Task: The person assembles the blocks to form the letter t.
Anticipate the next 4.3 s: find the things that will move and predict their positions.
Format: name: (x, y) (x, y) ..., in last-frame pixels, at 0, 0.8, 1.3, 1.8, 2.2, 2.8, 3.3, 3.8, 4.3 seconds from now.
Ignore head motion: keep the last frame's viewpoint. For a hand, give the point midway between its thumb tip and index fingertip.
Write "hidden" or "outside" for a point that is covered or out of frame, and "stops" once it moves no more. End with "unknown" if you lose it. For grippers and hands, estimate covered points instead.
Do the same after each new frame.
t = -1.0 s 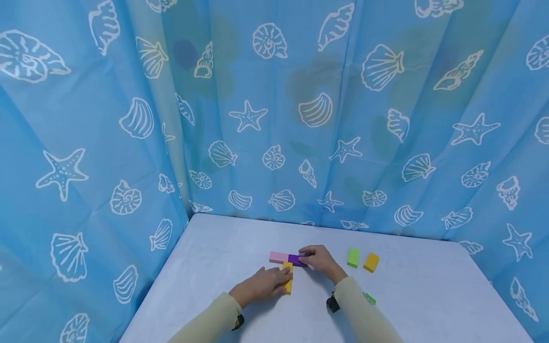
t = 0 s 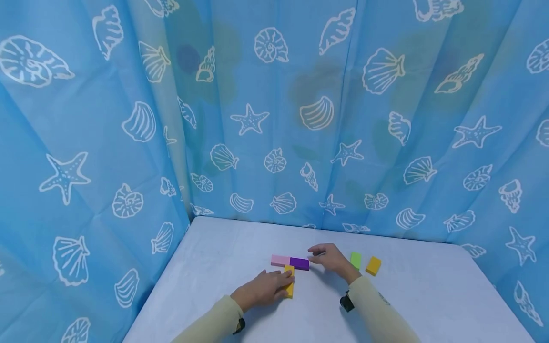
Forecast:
right hand: (312, 252) (323, 243) (332, 239) (342, 240) (348, 242) (352, 248) (350, 252) stops

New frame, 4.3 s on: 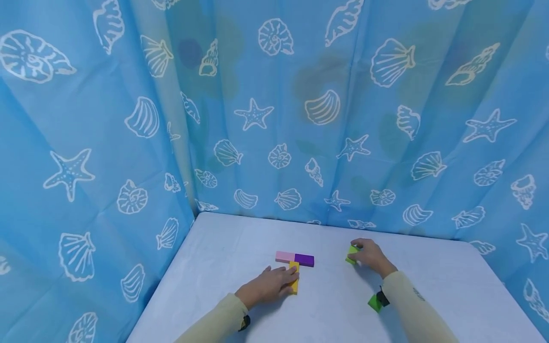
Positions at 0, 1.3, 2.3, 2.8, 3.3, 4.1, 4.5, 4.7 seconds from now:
light green rectangular block: (353, 254) (336, 250) (323, 247) (316, 245) (310, 245) (303, 244) (300, 245) (297, 245)
right hand: (351, 247) (337, 244) (326, 240) (320, 239) (315, 239) (307, 238) (304, 239) (302, 239)

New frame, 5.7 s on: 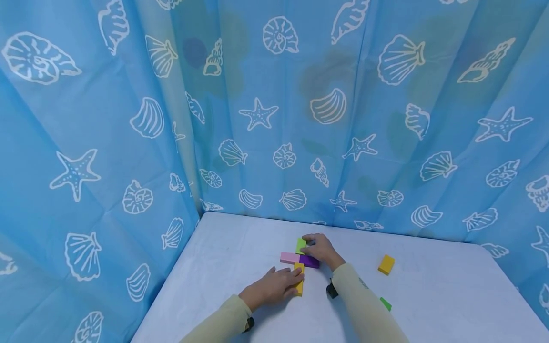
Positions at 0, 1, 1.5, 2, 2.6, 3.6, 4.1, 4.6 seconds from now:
right hand: (305, 241) (304, 241) (304, 241) (305, 240) (311, 237) (334, 253) (346, 261) (359, 271)

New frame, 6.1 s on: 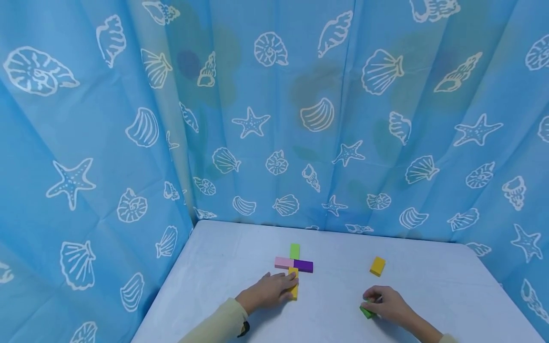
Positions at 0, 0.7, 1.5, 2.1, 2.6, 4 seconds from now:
dark green square block: (368, 310) (352, 309) (341, 309) (324, 308) (310, 310) (295, 306)
right hand: (363, 296) (350, 298) (340, 302) (326, 301) (313, 302) (300, 301)

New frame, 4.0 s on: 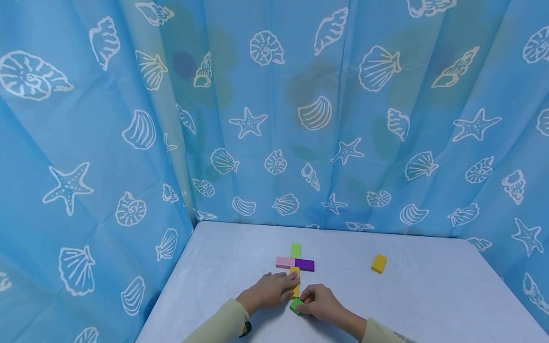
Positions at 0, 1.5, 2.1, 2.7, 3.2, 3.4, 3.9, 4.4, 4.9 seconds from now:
right hand: (301, 300) (326, 274) (339, 262) (352, 250) (360, 242) (363, 241) (370, 243) (374, 246) (374, 254)

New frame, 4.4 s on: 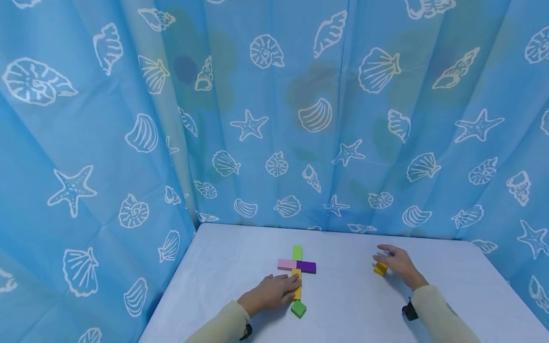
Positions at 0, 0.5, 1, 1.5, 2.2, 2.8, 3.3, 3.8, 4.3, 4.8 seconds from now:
short yellow rectangular block: (381, 268) (380, 266) (380, 270) (375, 277) (371, 280) (368, 285) (364, 288) (355, 291) (345, 295) (331, 300)
right hand: (377, 248) (377, 256) (377, 261) (373, 267) (374, 271) (371, 277) (369, 280) (359, 285) (350, 289) (336, 294)

